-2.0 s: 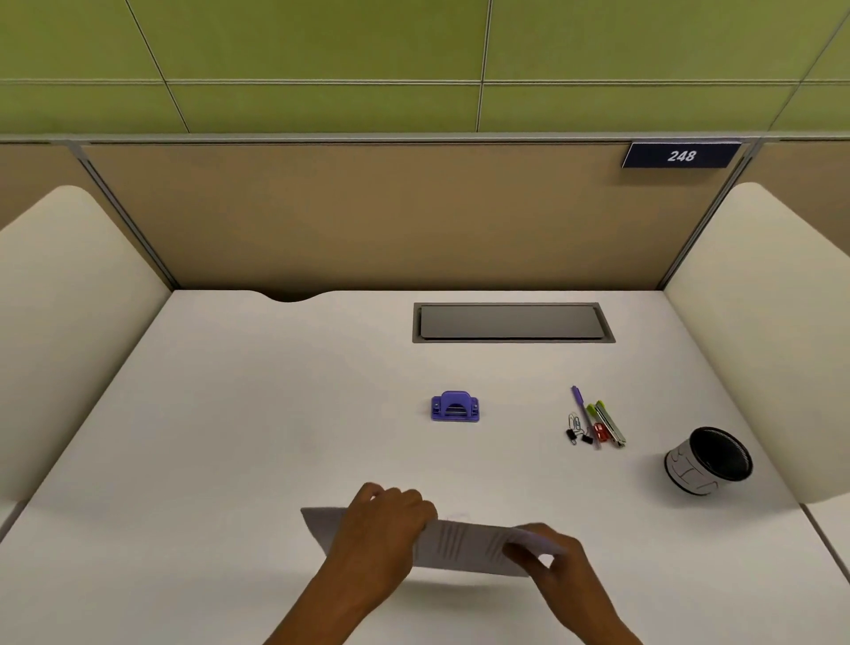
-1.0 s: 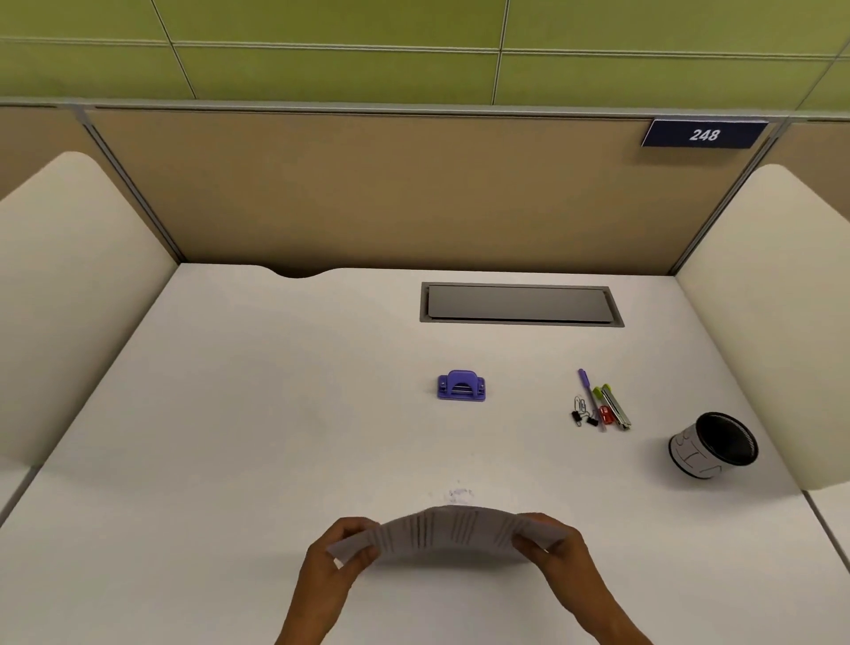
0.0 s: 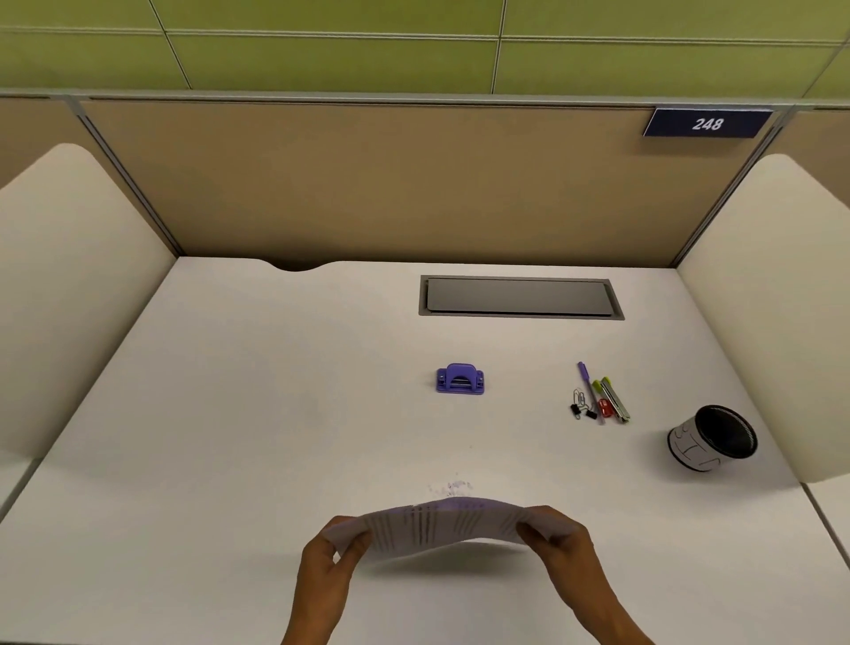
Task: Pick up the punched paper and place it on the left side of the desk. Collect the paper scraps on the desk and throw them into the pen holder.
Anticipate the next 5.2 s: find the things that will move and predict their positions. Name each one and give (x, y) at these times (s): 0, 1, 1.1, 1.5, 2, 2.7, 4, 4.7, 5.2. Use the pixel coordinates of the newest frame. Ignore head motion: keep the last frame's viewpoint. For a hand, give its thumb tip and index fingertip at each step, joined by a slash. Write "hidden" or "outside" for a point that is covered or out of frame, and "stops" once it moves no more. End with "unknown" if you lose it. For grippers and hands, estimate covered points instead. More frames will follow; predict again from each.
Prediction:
printed paper sheets: (445, 524) (407, 453) (392, 450) (333, 449) (310, 486) (276, 472) (268, 461) stops
small paper scraps: (457, 487) (457, 487) (457, 487) (457, 487) (457, 487) (457, 487) (457, 487) (479, 486) (494, 486)
left hand: (366, 538)/(374, 529) (327, 479)/(328, 462) (314, 475)/(315, 462) (274, 499)/(271, 490) (264, 539)/(260, 538) (227, 544)/(227, 549) (430, 550)/(392, 494) (493, 496)/(476, 450) (494, 511)/(461, 453)
right hand: (522, 530)/(511, 521) (488, 426)/(487, 415) (474, 418)/(473, 411) (424, 422)/(423, 417) (353, 480)/(348, 475) (322, 457)/(324, 459) (520, 532)/(548, 505) (533, 531)/(572, 503) (532, 532)/(572, 505)

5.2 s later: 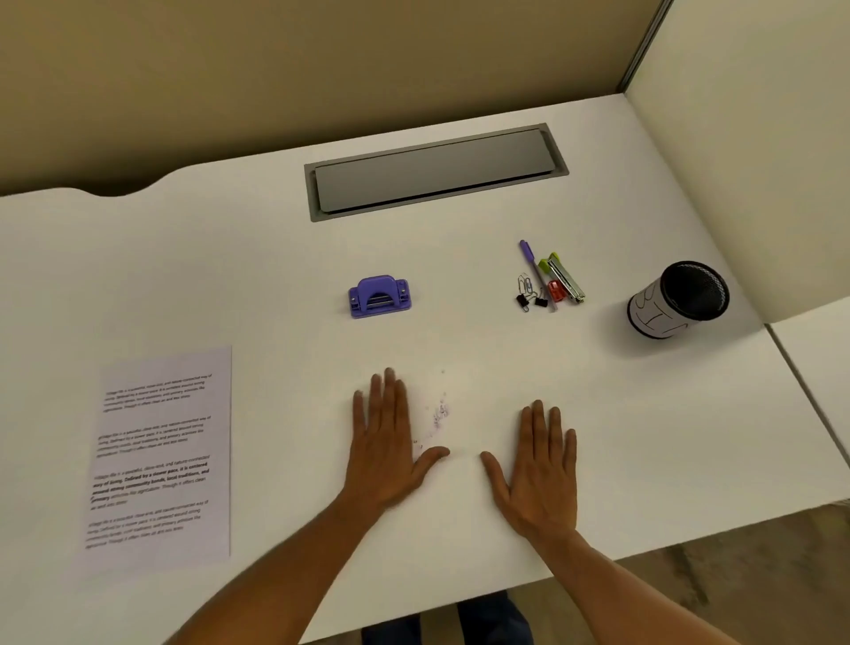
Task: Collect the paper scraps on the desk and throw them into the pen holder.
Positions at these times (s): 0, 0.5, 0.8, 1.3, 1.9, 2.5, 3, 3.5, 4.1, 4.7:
small paper scraps: (438, 419) (447, 409) (452, 404) (450, 406) (437, 393) (436, 386) (430, 386) (432, 385) stops
left hand: (444, 444)/(397, 386) (381, 416)/(373, 378) (383, 414)/(374, 373) (410, 441)/(392, 382) stops
right hand: (491, 453)/(531, 410) (405, 497)/(408, 432) (420, 442)/(442, 388) (449, 445)/(445, 377) (432, 433)/(452, 384) (450, 407)/(446, 370) (436, 394)/(430, 377) (432, 397)/(428, 385) (452, 375)/(441, 374) (631, 285)/(640, 273)

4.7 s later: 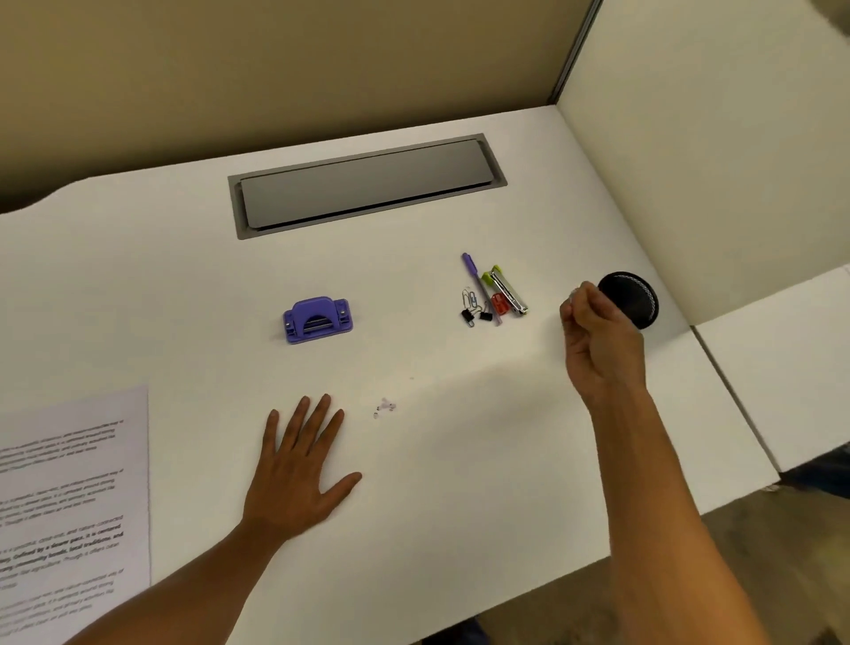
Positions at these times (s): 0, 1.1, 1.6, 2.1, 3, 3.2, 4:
right hand: (570, 301)/(578, 289) (649, 302)/(638, 284) (560, 298)/(564, 286) (393, 416)/(412, 369) (384, 415)/(385, 392) (380, 409)/(382, 398) (469, 340)/(467, 332)

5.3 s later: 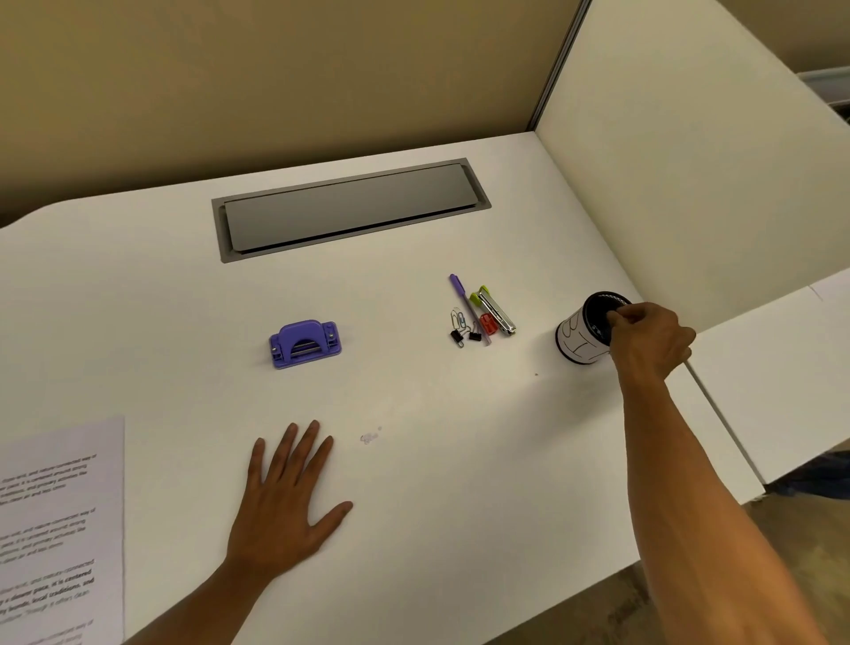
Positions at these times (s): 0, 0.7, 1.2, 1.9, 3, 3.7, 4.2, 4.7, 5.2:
small paper scraps: (369, 436) (369, 436) (369, 436) (369, 436) (369, 436) (389, 430) (403, 425) (396, 427) (438, 396)
right hand: (619, 316)/(621, 312) (495, 394)/(510, 383) (487, 389)/(537, 372) (472, 407)/(513, 375) (382, 452)/(416, 397) (371, 466)/(398, 419) (407, 435)/(415, 407) (401, 426)/(402, 422) (437, 395)/(432, 395)

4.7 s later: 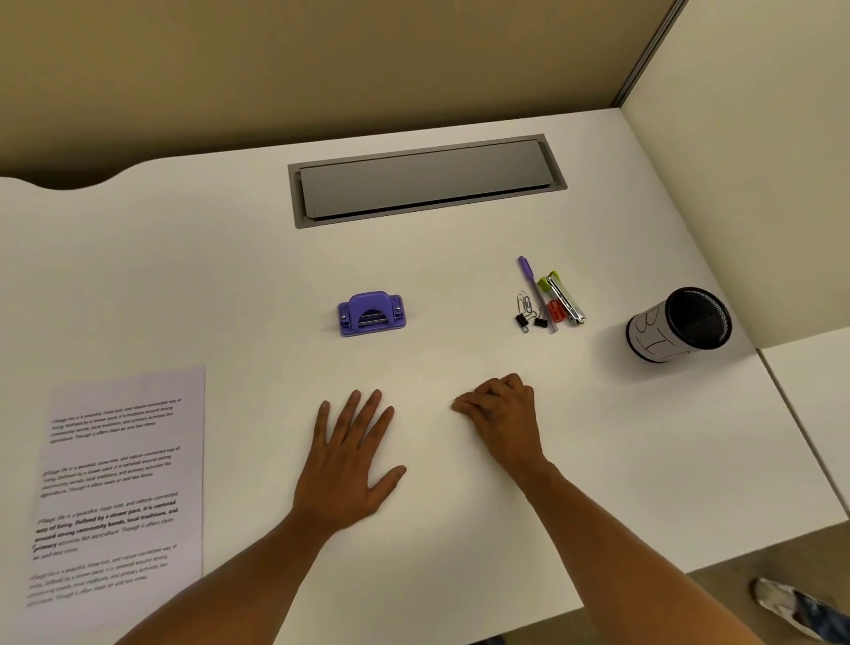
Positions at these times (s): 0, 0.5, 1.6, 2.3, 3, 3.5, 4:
small paper scraps: (454, 406) (502, 380) (711, 303) (684, 314) hidden hidden hidden
left hand: (398, 464)/(385, 408) (397, 465)/(385, 407) (396, 466)/(386, 408) (396, 466)/(385, 409) (396, 466)/(385, 409) (397, 466)/(386, 409) (403, 446)/(384, 398)
right hand: (459, 405)/(460, 401) (500, 378)/(496, 378) (712, 302)/(709, 303) (691, 314)/(696, 313) (628, 342)/(644, 330) (482, 391)/(531, 372) (399, 437)/(428, 390)

